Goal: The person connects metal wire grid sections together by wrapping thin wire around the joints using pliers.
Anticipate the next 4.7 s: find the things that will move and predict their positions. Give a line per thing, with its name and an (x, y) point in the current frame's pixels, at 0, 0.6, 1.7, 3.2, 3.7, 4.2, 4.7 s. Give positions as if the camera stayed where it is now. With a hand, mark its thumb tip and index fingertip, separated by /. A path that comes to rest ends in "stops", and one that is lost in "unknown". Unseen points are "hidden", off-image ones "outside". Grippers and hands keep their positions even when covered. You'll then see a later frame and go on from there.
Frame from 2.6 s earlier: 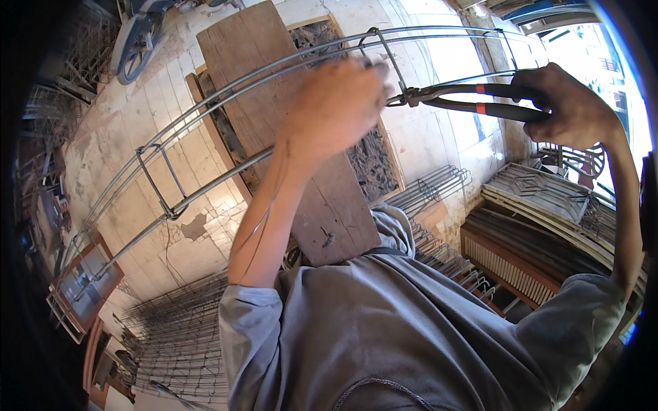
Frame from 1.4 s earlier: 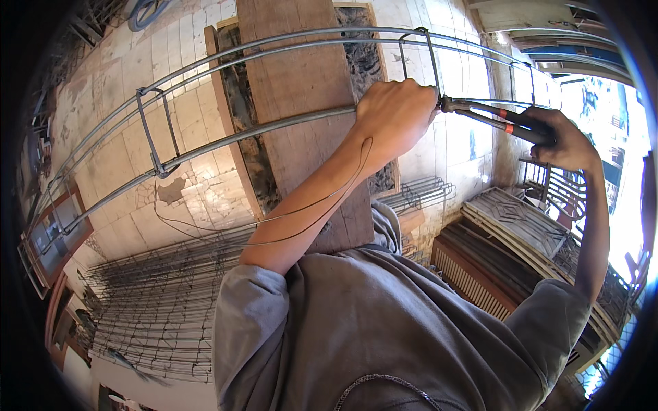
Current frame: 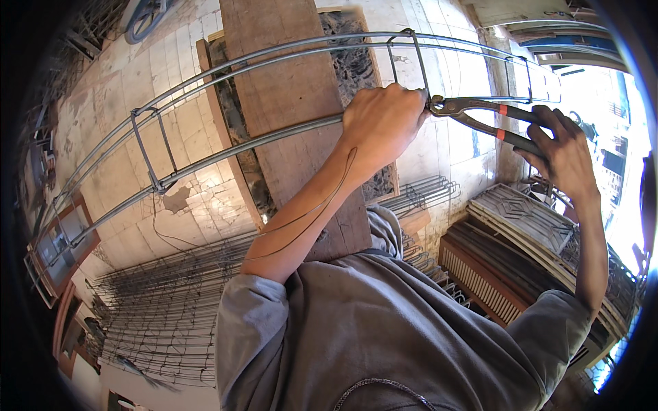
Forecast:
long black pliers with orange bands: (496, 119) (502, 138) (495, 147) (479, 174) (411, 239) (436, 235) (493, 190)
left hand: (426, 117)/(412, 110) (481, 170)/(494, 119) (408, 95)/(442, 109) (475, 230)/(483, 172) (328, 247)/(333, 211) (279, 291)/(289, 273) (242, 257)/(236, 243)
right hand: (530, 150)/(536, 129) (528, 160)/(529, 159) (519, 174)/(524, 164) (502, 205)/(493, 206) (431, 270)/(424, 255) (460, 260)/(452, 247) (509, 234)/(493, 208)

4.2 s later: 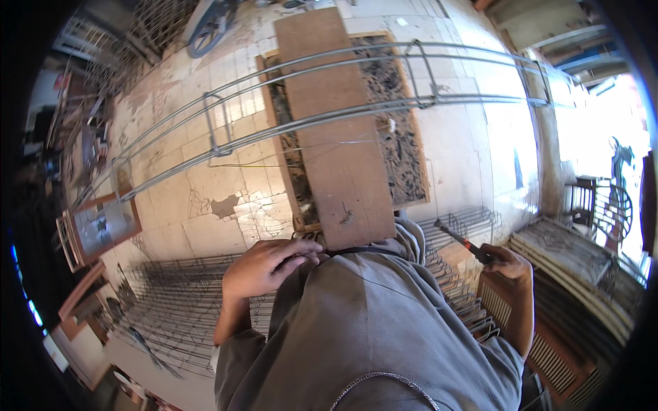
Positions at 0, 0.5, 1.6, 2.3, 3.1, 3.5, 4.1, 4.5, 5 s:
long black pliers with orange bands: (466, 244) (516, 189) (526, 144) (504, 137) (499, 116) (493, 108) (491, 113) (489, 111) (496, 113)
left hand: (301, 260)/(314, 244) (278, 243)/(275, 232) (299, 172)/(289, 153) (318, 180)/(312, 178) (434, 120)/(425, 108) (441, 117)/(423, 110) (444, 119)/(428, 111) stops
right hand: (489, 270)/(482, 258) (534, 231)/(518, 210) (544, 201)/(537, 167) (540, 214)/(525, 168) (538, 158)/(520, 138) (550, 139)/(533, 123) (534, 145)/(529, 134) (534, 142)/(531, 132) (545, 152)/(541, 128)

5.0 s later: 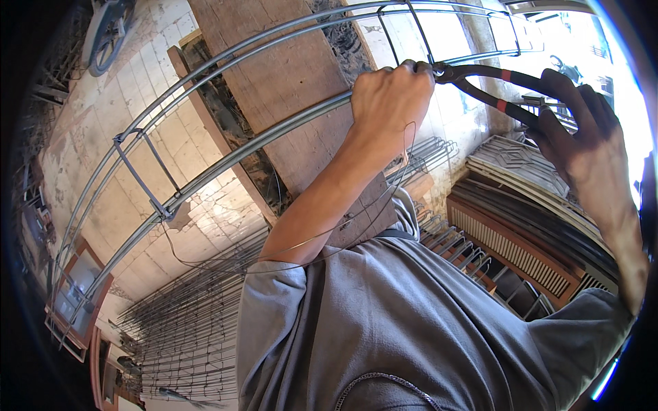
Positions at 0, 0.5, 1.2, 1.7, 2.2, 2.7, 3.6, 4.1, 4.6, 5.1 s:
long black pliers with orange bands: (504, 90) (510, 98) (509, 107) (512, 105) (515, 115) (519, 113) (502, 151) (389, 162) (364, 147) (353, 145)
long steel rebar cage: (265, 89) (267, 86) (267, 80) (267, 80) (267, 80) (267, 80) (267, 80) (279, 70) (252, 75) (246, 76)
left hand: (433, 86)/(416, 83) (435, 89)/(419, 81) (498, 124)/(494, 86) (528, 136)/(539, 99) (520, 148)/(539, 108) (512, 119)/(531, 90) (499, 179)/(527, 153) (429, 99)/(420, 60) (414, 82)/(383, 69) (410, 78)/(380, 70)
right hand: (556, 138)/(556, 118) (548, 119)/(549, 113) (555, 113)/(544, 101) (550, 166)/(562, 113) (543, 159)/(554, 120) (564, 114)/(554, 106) (534, 173)/(513, 177) (406, 190)/(392, 184) (376, 181)/(371, 174) (361, 183)/(365, 167)

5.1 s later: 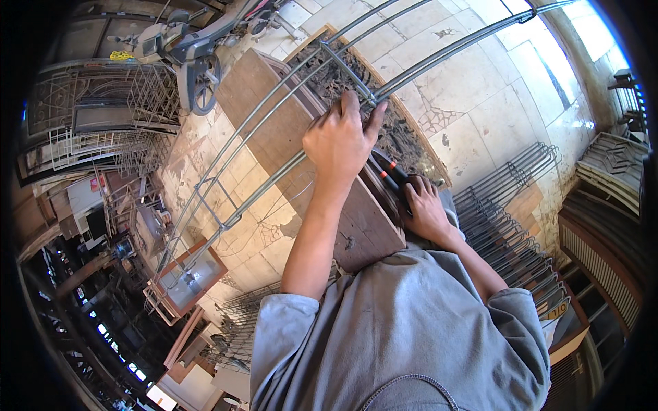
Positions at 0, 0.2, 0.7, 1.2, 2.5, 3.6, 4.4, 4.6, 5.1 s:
long steel rebar cage: (276, 134) (278, 132) (279, 133) (276, 136) (273, 135) (270, 134) (268, 137) (269, 137) (263, 143)
left hand: (383, 104)/(350, 109) (385, 103)/(352, 108) (376, 113)/(356, 91) (374, 111)/(366, 94) (368, 110)/(362, 97) (374, 98)/(347, 91) (383, 108)/(354, 73) (383, 108)/(365, 80) (380, 106)/(359, 91)
right hand: (401, 206)/(405, 190) (401, 197)/(404, 182) (380, 115)/(385, 98) (422, 152)/(426, 142) (439, 168)/(441, 160) (434, 171)/(436, 164) (405, 204)/(412, 182) stops

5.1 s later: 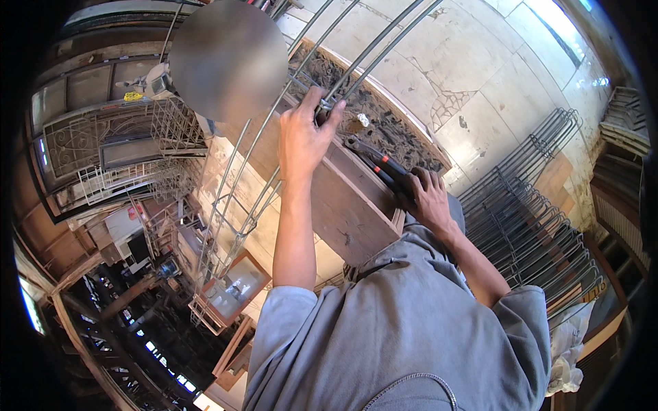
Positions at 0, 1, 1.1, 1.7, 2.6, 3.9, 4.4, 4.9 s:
long black pliers with orange bands: (381, 164) (407, 177) (403, 184) (312, 286) (224, 270) (209, 269) (214, 256) (218, 249)
long steel rebar cage: (262, 159) (272, 156) (272, 156) (272, 156) (259, 166) (248, 180) (221, 221) (221, 221)
left hand: (346, 107)/(325, 98) (340, 284)/(338, 256) (333, 286)/(332, 261) (244, 256)/(234, 253) (256, 235)/(256, 227) (258, 229)/(260, 222) (237, 258)/(210, 253) (233, 250)/(204, 232)
right hand: (405, 196)/(408, 175) (436, 192)/(431, 179) (442, 205)/(436, 189) (351, 309)/(366, 287) (259, 308)/(245, 286) (214, 293)/(209, 275) (193, 263)/(198, 245) (201, 258)/(188, 253)

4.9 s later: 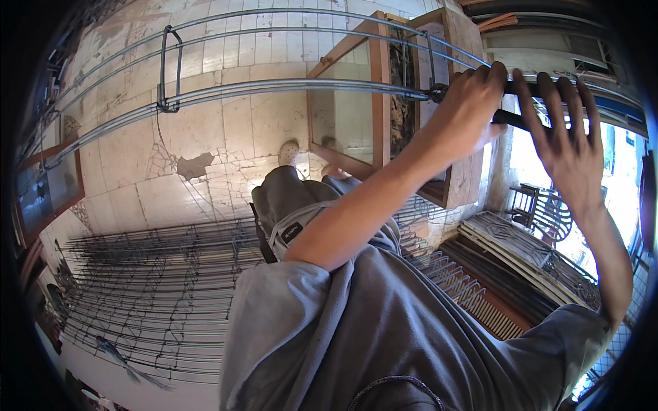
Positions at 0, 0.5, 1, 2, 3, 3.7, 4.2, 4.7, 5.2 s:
long black pliers with orange bands: (496, 105) (489, 105) (491, 110) (495, 117) (497, 118) (490, 119) (491, 120) (501, 117) (495, 127)
left hand: (501, 126)/(498, 76) (422, 108)/(407, 89) (429, 107)/(411, 97) (460, 152)/(445, 127) (501, 151)/(509, 96) (494, 150)/(497, 117) (497, 149)/(506, 120) (495, 136)/(513, 98) (499, 153)/(522, 106)
right hand: (541, 121)/(521, 77) (532, 115)/(521, 108) (530, 137)/(524, 117) (529, 138)/(526, 131) (526, 145)/(541, 143) (518, 141)/(524, 140) (518, 138)/(522, 150) (538, 171)/(558, 118) (528, 165)/(532, 131)

